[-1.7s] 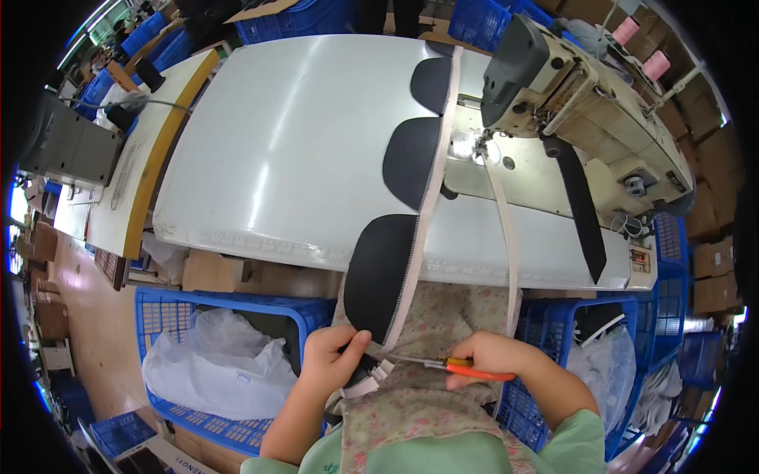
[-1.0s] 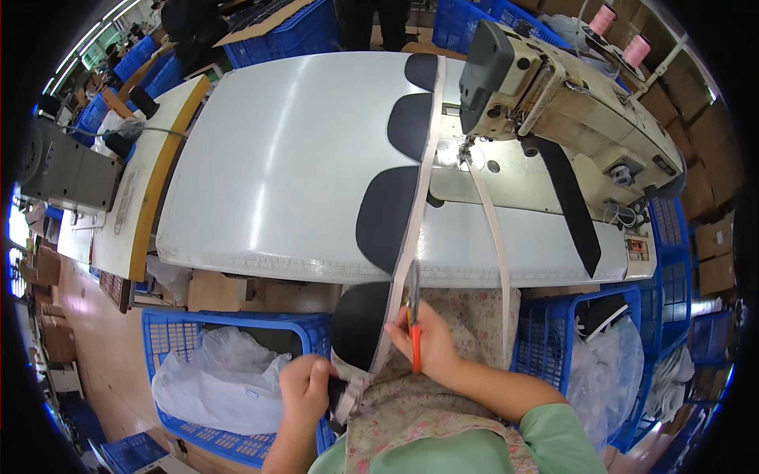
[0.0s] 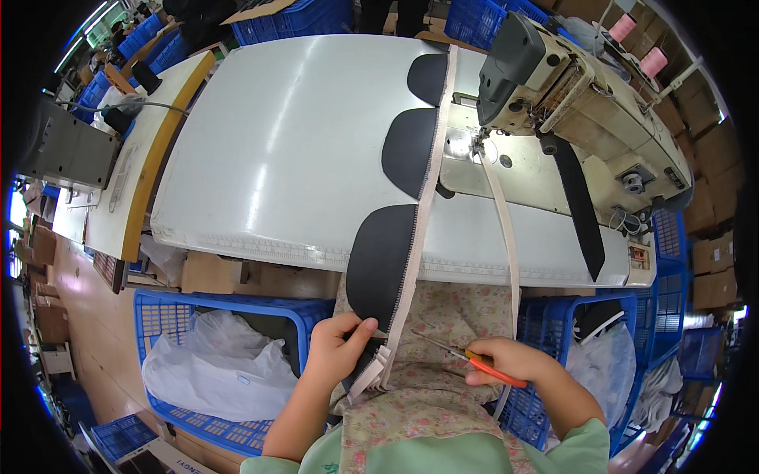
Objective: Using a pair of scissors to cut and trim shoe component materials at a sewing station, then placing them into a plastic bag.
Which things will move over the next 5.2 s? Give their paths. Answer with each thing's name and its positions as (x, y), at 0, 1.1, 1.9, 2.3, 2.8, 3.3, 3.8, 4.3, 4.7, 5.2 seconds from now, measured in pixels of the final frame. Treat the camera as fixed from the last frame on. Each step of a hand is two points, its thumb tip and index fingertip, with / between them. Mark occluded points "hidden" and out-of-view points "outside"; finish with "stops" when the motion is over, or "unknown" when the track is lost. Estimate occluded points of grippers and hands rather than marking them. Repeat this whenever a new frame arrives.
orange and yellow handled scissors: (467, 355) (460, 363) (400, 361) (400, 368) (462, 359) (459, 366) (462, 370) (460, 277) (458, 283) (459, 301)
zipper strip with black rounded panels: (421, 196) (429, 197) (426, 188) (431, 193) (431, 199) (434, 201) (434, 201) (437, 198) (438, 200) (448, 206)
bunch of black zipper-edged pieces: (369, 370) (371, 379) (371, 354) (368, 371) (374, 375) (378, 376) (373, 376) (360, 380) (278, 353) (300, 344)
left hand: (374, 321)/(366, 333) (377, 337)/(364, 348) (356, 314)/(356, 327) (377, 315)/(369, 331) (380, 330)/(371, 344) (381, 335)/(368, 350) (375, 337)/(366, 351) (353, 338)/(351, 350) (255, 318)/(256, 329) (283, 312)/(284, 321)
right hand: (464, 387)/(472, 367) (460, 386)/(478, 372) (390, 371)/(394, 357) (393, 378)/(396, 359) (460, 384)/(478, 372) (452, 389)/(478, 377) (459, 390)/(480, 380) (418, 298)/(433, 295) (427, 304)/(439, 301) (423, 321)/(437, 318)

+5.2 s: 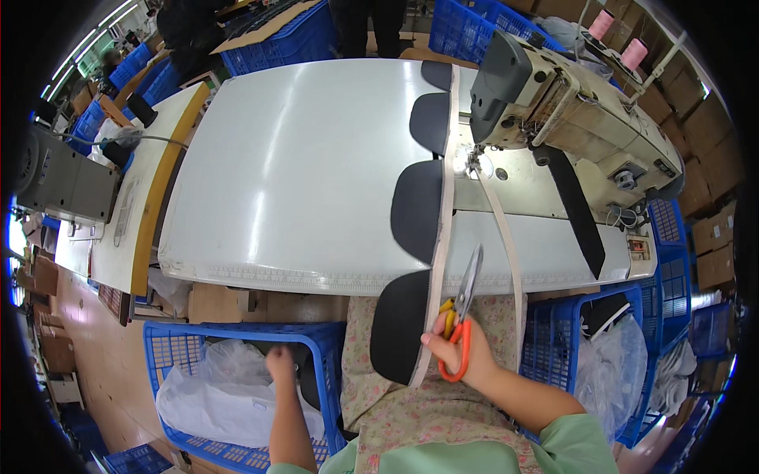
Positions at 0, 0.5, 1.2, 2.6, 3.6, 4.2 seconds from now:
orange and yellow handled scissors: (459, 314) (383, 399) (458, 371) (418, 311) (437, 366) (457, 372)
zipper strip with black rounded panels: (436, 223) (399, 205) (412, 223) (399, 229) (408, 207) (411, 223)
bunch of black zipper-edged pieces: hidden hidden hidden (345, 428) (374, 380) (378, 397)
left hand: (284, 344)/(286, 352) (356, 327)/(348, 331) (371, 344)/(365, 355) (344, 397)/(330, 413) (368, 325)/(362, 339) (379, 351)/(364, 367)
right hand: (427, 339)/(440, 334) (383, 401)/(389, 389) (459, 395)/(471, 377) (392, 334)/(405, 327) (427, 391)/(434, 373) (458, 398)/(473, 377)

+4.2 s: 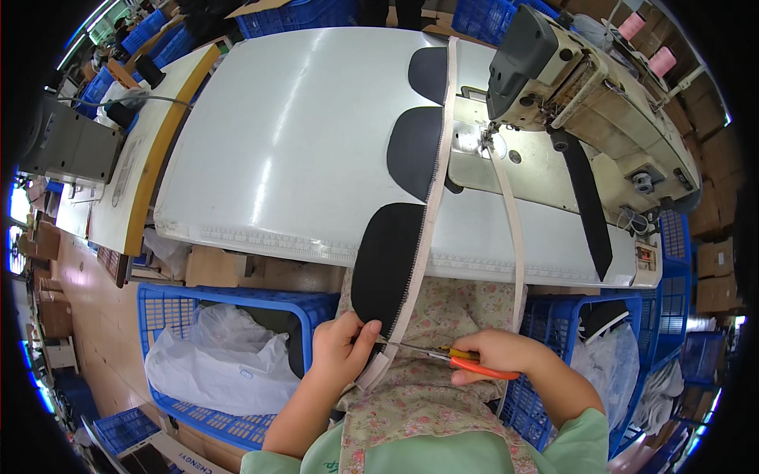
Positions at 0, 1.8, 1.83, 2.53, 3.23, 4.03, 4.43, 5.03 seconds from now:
orange and yellow handled scissors: (453, 357) (438, 275) (434, 280) (404, 347) (468, 357) (454, 359) (462, 302) (392, 355)
zipper strip with black rounded panels: (429, 197) (421, 204) (419, 205) (427, 183) (427, 197) (429, 198) (426, 198) (422, 178)
bunch of black zipper-edged pieces: (370, 370) (337, 410) (336, 411) (371, 361) (374, 367) (376, 368) (367, 396) (372, 345)
left hand: (379, 323)/(361, 337) (338, 377)/(324, 389) (336, 374)/(322, 386) (379, 296)/(370, 307) (373, 317)/(372, 309) (378, 321)/(372, 321) (367, 348)/(363, 354) (367, 306)/(357, 313)
right hand: (450, 383)/(468, 365) (399, 297)/(415, 296) (397, 301)/(413, 300) (388, 355)/(400, 347) (467, 385)/(485, 363) (450, 386)/(479, 370) (432, 335)/(453, 319) (384, 364)/(389, 351)

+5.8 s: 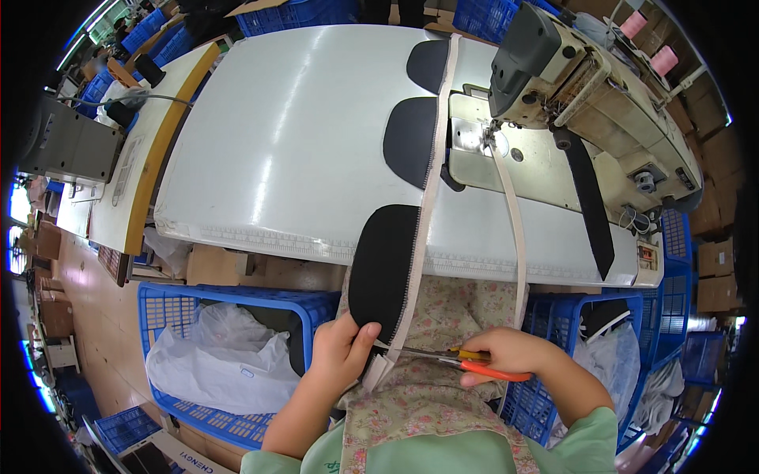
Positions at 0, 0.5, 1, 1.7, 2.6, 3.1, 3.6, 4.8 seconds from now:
orange and yellow handled scissors: (463, 359) (453, 356) (458, 293) (406, 348) (464, 356) (469, 359) (476, 348) (470, 268)
zipper strip with black rounded panels: (425, 190) (425, 190) (420, 194) (426, 173) (444, 188) (437, 183) (424, 182) (436, 198)
bunch of black zipper-edged pieces: (375, 371) (371, 368) (373, 400) (380, 348) (388, 363) (390, 358) (384, 365) (194, 384)
left hand: (378, 323)/(375, 317) (374, 320)/(373, 314) (367, 355)/(363, 358) (382, 307)/(370, 312) (395, 311)/(385, 322) (393, 310)/(384, 321) (382, 313)/(376, 324) (248, 335)/(255, 340)
right hand: (460, 384)/(478, 364) (451, 384)/(474, 364) (432, 325)/(451, 310) (392, 353)/(406, 347) (463, 381)/(482, 366) (466, 382)/(491, 370) (473, 377)/(491, 355) (427, 295)/(444, 289)

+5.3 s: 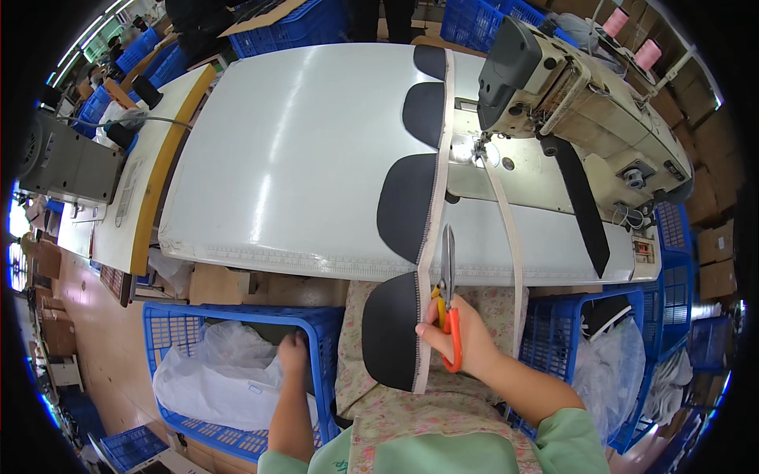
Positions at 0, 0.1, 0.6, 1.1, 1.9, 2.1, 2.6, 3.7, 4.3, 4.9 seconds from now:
orange and yellow handled scissors: (447, 302) (447, 317) (390, 385) (457, 365) (450, 375) (461, 376) (438, 285) (457, 367) (450, 316) (414, 344)
zipper strip with black rounded panels: (425, 219) (429, 220) (424, 202) (430, 206) (434, 206) (429, 204) (422, 212) (433, 207) (414, 214) (426, 189)
bunch of black zipper-edged pieces: hidden hidden hidden hidden hidden (374, 385) (345, 410) (380, 379) (360, 415) (385, 350)
left hand: (297, 333)/(296, 339) (284, 331)/(284, 337) (379, 306)/(376, 307) (379, 327)/(377, 320) (379, 338)/(380, 328) (374, 334)/(371, 342) (348, 370)/(333, 382) (387, 332)/(373, 342) (361, 371)/(350, 384) (373, 314)/(364, 329)
right hand: (420, 329)/(433, 321) (415, 337)/(429, 331) (392, 386)/(394, 371) (458, 388)/(466, 368) (447, 398)/(466, 385) (458, 397)/(479, 382) (405, 309)/(420, 308) (459, 390)/(470, 373) (426, 342)/(446, 331) (398, 348)/(405, 338)

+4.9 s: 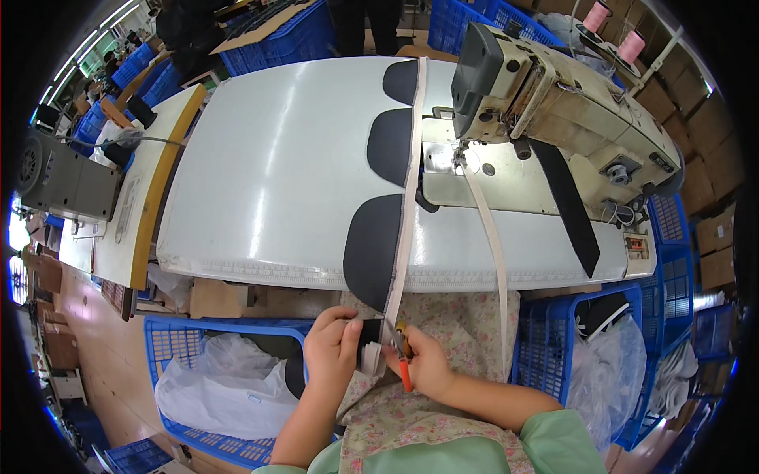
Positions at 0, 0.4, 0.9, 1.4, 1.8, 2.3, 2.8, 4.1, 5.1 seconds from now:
orange and yellow handled scissors: (401, 351) (407, 369) (453, 363) (447, 369) (450, 369) (448, 289) (406, 350) (451, 365) (432, 268)
zipper strip with black rounded panels: (404, 199) (415, 210) (412, 217) (411, 216) (415, 218) (403, 221) (410, 193) (413, 214) (402, 216)
bunch of black zipper-edged pieces: (370, 357) (370, 375) (368, 381) (369, 380) (371, 381) (361, 408) (368, 362) (372, 379) (354, 400)
left hand: (356, 322)/(350, 337) (371, 319)/(364, 328) (371, 337)/(355, 348) (373, 336)/(357, 348) (374, 337)/(359, 347) (361, 368)/(354, 371) (357, 329)/(346, 338) (372, 334)/(357, 351) (346, 361)/(340, 377)
right hand: (385, 355)/(392, 345) (399, 382)/(408, 363) (454, 392)/(468, 374) (449, 392)/(463, 380) (447, 393)/(470, 380) (422, 324)/(434, 319) (389, 356)/(402, 349) (453, 392)/(472, 372) (394, 293)/(404, 290)

